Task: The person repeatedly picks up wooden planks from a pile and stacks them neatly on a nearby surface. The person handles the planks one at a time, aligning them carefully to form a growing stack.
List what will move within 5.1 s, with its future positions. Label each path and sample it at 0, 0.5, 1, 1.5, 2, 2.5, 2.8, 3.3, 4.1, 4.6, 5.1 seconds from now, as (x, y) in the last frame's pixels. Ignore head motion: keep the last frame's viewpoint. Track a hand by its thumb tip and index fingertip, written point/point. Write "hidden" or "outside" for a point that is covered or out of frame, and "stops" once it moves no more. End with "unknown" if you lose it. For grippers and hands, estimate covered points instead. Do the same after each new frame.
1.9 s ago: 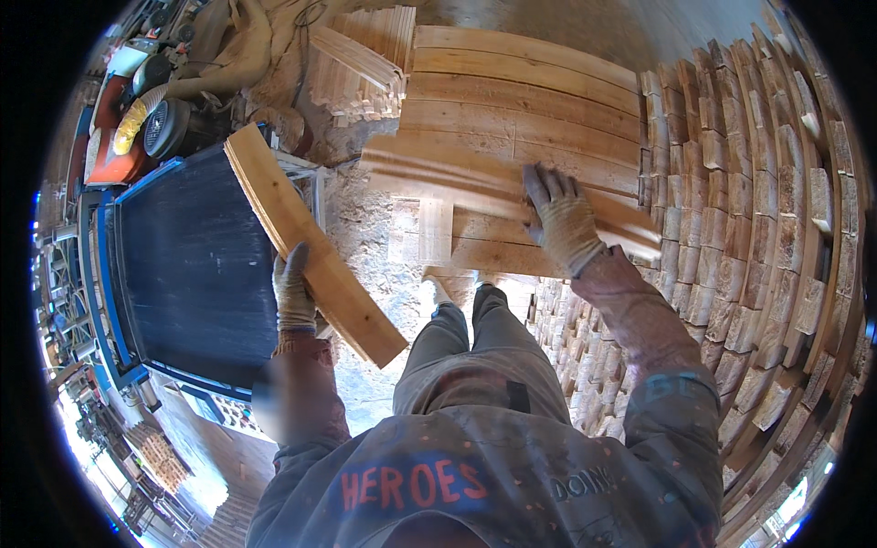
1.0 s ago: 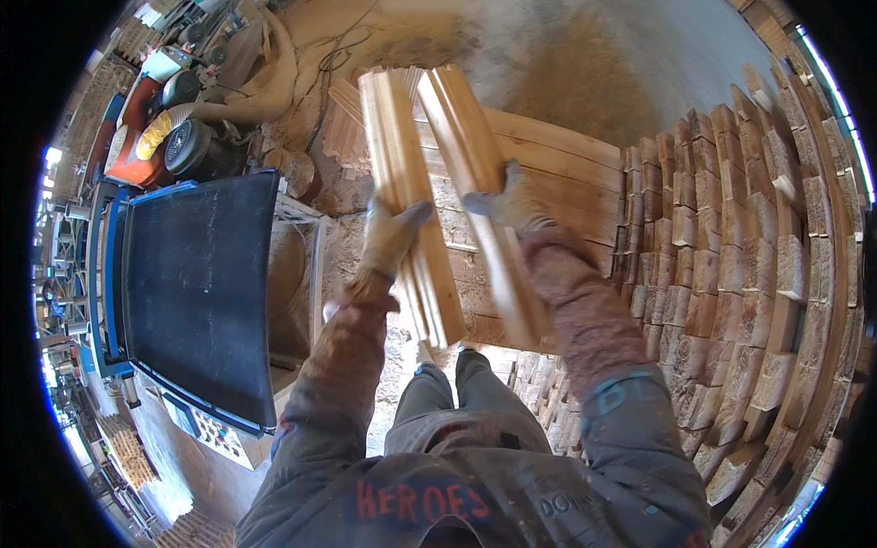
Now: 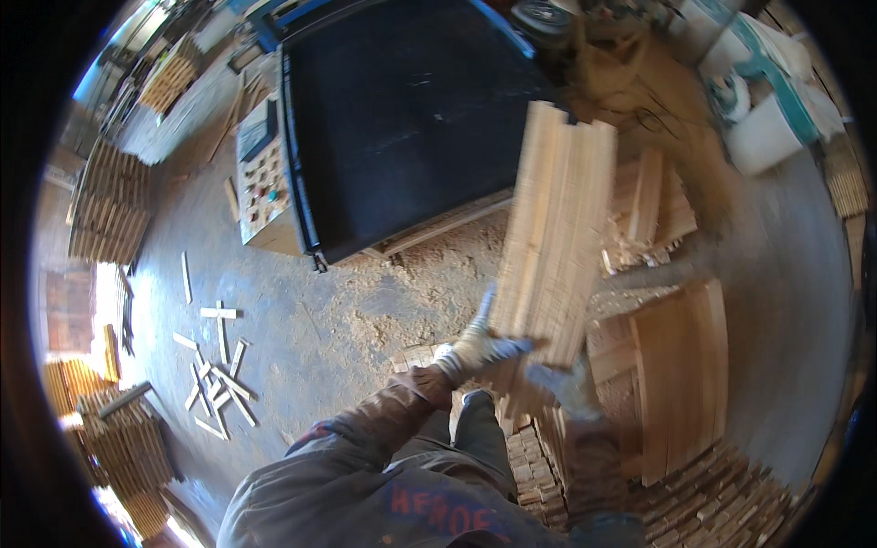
bundle of wooden planks: (532, 249) (334, 200) (315, 179) stops
bundle of wooden planks: (571, 256) (359, 191) (333, 176) (342, 181) stops
thick bundle of wooden planks: (678, 377) (678, 377) (678, 377) (678, 377) (658, 368) (665, 363) (651, 365) (658, 360) (631, 392) (641, 397) (431, 185)
left hand: (537, 341)/(506, 285) (354, 236)/(342, 238) (346, 235)/(341, 216) (617, 409)/(618, 406) (657, 419)/(661, 406) (684, 391)/(677, 390) (650, 380)/(647, 377) (686, 361)/(677, 341) (621, 378)/(638, 334) (628, 398)/(628, 348) (414, 203)/(375, 185)
right hand: (535, 368)/(553, 329) (360, 250)/(394, 210) (351, 253)/(357, 241) (710, 362)/(721, 367) (727, 351)/(728, 359) (709, 367)/(707, 359) (711, 375)/(706, 363) (700, 386)/(705, 361) (636, 440)/(639, 444) (615, 430)/(625, 430) (456, 200)/(462, 186)

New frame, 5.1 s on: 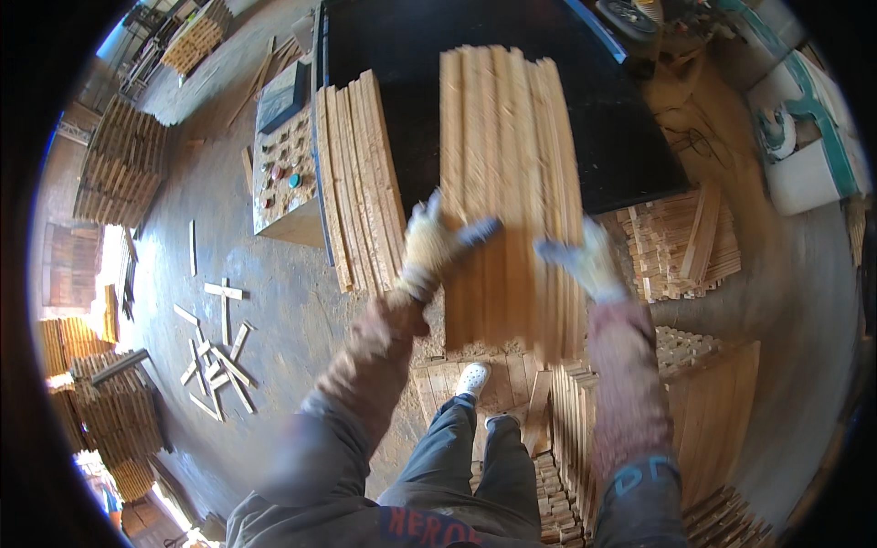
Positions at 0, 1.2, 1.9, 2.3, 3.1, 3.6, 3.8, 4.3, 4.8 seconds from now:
thick bundle of wooden planks: (510, 205) (454, 166) stops
wide bundle of wooden planks: hidden (676, 440) (681, 437) (692, 433) (694, 432) (690, 437) (700, 441) (667, 455) (666, 449)
left hand: (493, 232)/(434, 193) (607, 474)/(609, 468) (642, 470)/(637, 467) (663, 463)/(657, 462) (682, 466)/(681, 463) (684, 447)/(674, 444) (713, 441)/(704, 433) (696, 420)/(709, 376) (660, 429)/(669, 393)
right hand: (553, 238)/(553, 215) (739, 444)/(740, 448) (743, 408)/(739, 409) (739, 421)/(744, 404) (733, 446)/(723, 420) (726, 459)/(721, 424) (726, 472)/(720, 450) (656, 492)/(660, 507) (648, 505)/(648, 500)

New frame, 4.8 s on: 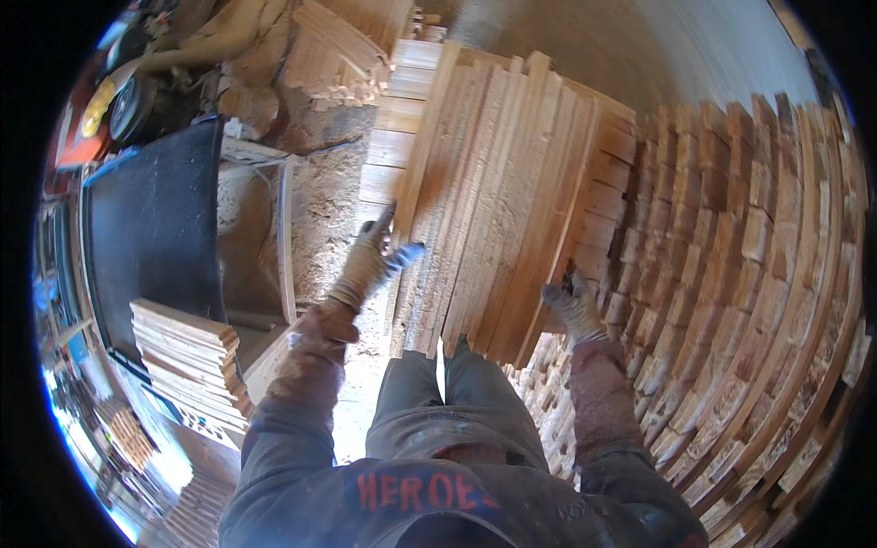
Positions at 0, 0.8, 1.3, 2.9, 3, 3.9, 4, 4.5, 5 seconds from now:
wide bundle of wooden planks: (486, 212) (220, 229) (182, 273) (174, 260) stops
small bundle of wooden planks: hidden hidden hidden (464, 297) (463, 276) (210, 354) (183, 357) (186, 337) (181, 336)
small bundle of wooden planks: hidden hidden hidden (471, 113) (471, 108) (458, 130) (449, 119) (170, 161) (151, 213)
left hand: (416, 240)/(391, 203) (218, 313)/(208, 294) (181, 299)/(165, 316) (451, 306)/(448, 288) (456, 290)/(455, 272) (159, 338)/(167, 328) (136, 336)/(142, 333) (174, 323)/(151, 338) (173, 322)/(152, 338)
right hand: (543, 278)/(556, 258) (256, 201)/(266, 172) (177, 249)/(173, 195) (487, 103)/(498, 93) (487, 111)/(496, 90) (485, 151)/(469, 114) (475, 135)/(467, 103) (164, 171)/(175, 116) (158, 215)/(146, 162)

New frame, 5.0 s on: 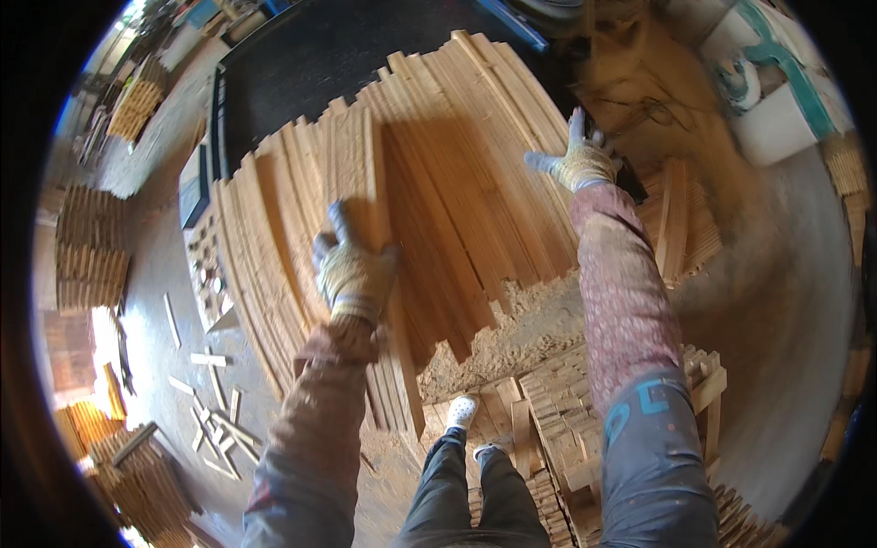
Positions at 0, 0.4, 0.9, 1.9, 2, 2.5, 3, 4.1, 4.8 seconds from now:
small bundle of wooden planks: (370, 267) (361, 277) (409, 276) (360, 237) (360, 237) (360, 237) (360, 237) (360, 237) hidden
single wooden plank: hidden hidden (391, 276) (344, 267) (342, 256) (655, 128) (618, 115) (740, 387) (705, 463)
single wooden plank: hidden hidden hidden hidden hidden hidden hidden (541, 344) (683, 507)
left hand: (388, 249)/(331, 205) (356, 303)/(335, 281) (361, 279)/(345, 269) (362, 268)/(350, 266) (362, 267)/(358, 261) (228, 282)/(220, 275) (216, 280)/(214, 279) (435, 455)/(439, 425) (680, 498)/(678, 476)
right hand: (528, 158)/(587, 112) (344, 370)/(410, 290) (426, 343)/(438, 285) (454, 281)/(471, 239) (414, 356)/(421, 317) (618, 287)/(634, 251) (634, 210)/(657, 181) (639, 484)/(650, 451) (600, 543)/(641, 523)

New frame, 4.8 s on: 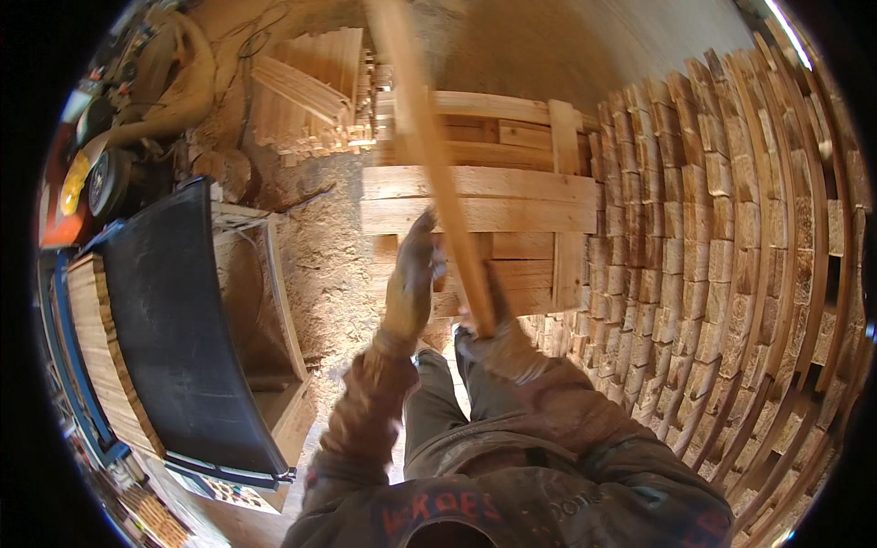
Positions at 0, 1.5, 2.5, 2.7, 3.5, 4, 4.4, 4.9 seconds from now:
bundle of wooden planks: hidden (441, 199) (445, 203) (386, 238) (225, 502) (225, 463) (226, 442) (226, 442)
small bundle of wooden planks: hidden hidden hidden hidden hidden hidden (466, 273) (447, 225)
left hand: (417, 242)/(425, 213) (436, 221)/(392, 202) (465, 260)/(416, 224) (440, 282)/(385, 253) (247, 464)/(236, 482) (251, 432)/(236, 431) (452, 290)/(464, 257) (451, 251)/(467, 199)
right hand: (464, 346)/(470, 283) (559, 259)/(565, 243) (469, 272)/(477, 252) (463, 291)/(469, 261) (258, 461)/(233, 444) (350, 392)/(335, 375) (502, 245)/(510, 214) (455, 168)/(445, 128)

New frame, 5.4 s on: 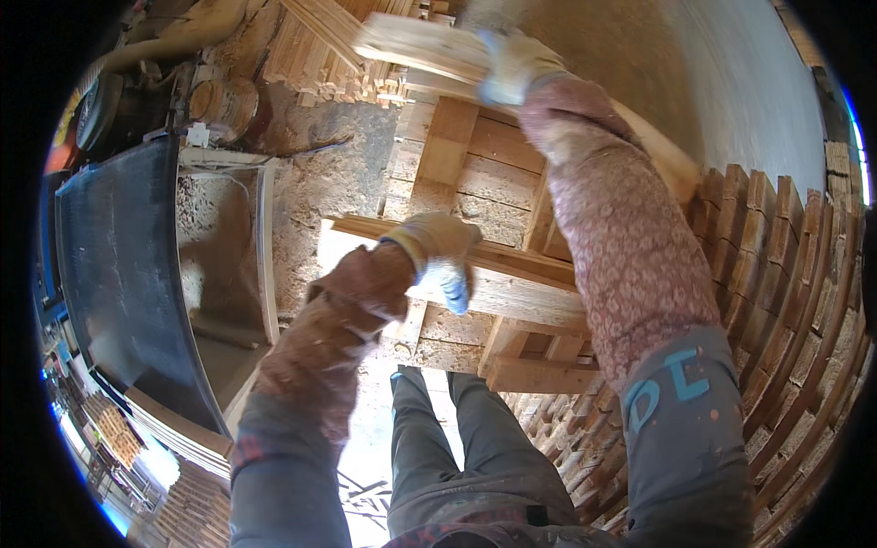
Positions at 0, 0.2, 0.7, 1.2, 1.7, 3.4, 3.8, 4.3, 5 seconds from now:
small bundle of wooden planks: (452, 271) (401, 294) (309, 260) (443, 216) (459, 219) (164, 414) stops
small bundle of wooden planks: (534, 89) (538, 101) (473, 238) (569, 264) (543, 253) (163, 387) stops
wooden spacer plank: hidden hidden hidden (527, 230) (527, 230) (527, 230) (537, 227) (508, 211) (440, 196)
left hand: (456, 307)/(463, 247) (351, 338)/(355, 276) (327, 357)/(313, 326) (456, 289)/(392, 245) (475, 293)/(442, 232) (190, 425)/(174, 421) (380, 338)/(372, 310) (455, 291)/(448, 275) (413, 309)/(395, 273)
right hand: (477, 94)/(476, 37) (508, 110)/(494, 49) (480, 221)/(414, 221) (552, 311)/(565, 261) (531, 270)/(601, 257) (218, 401)/(206, 365) (479, 324)/(558, 314) (408, 322)/(472, 292) (553, 321)/(576, 323)

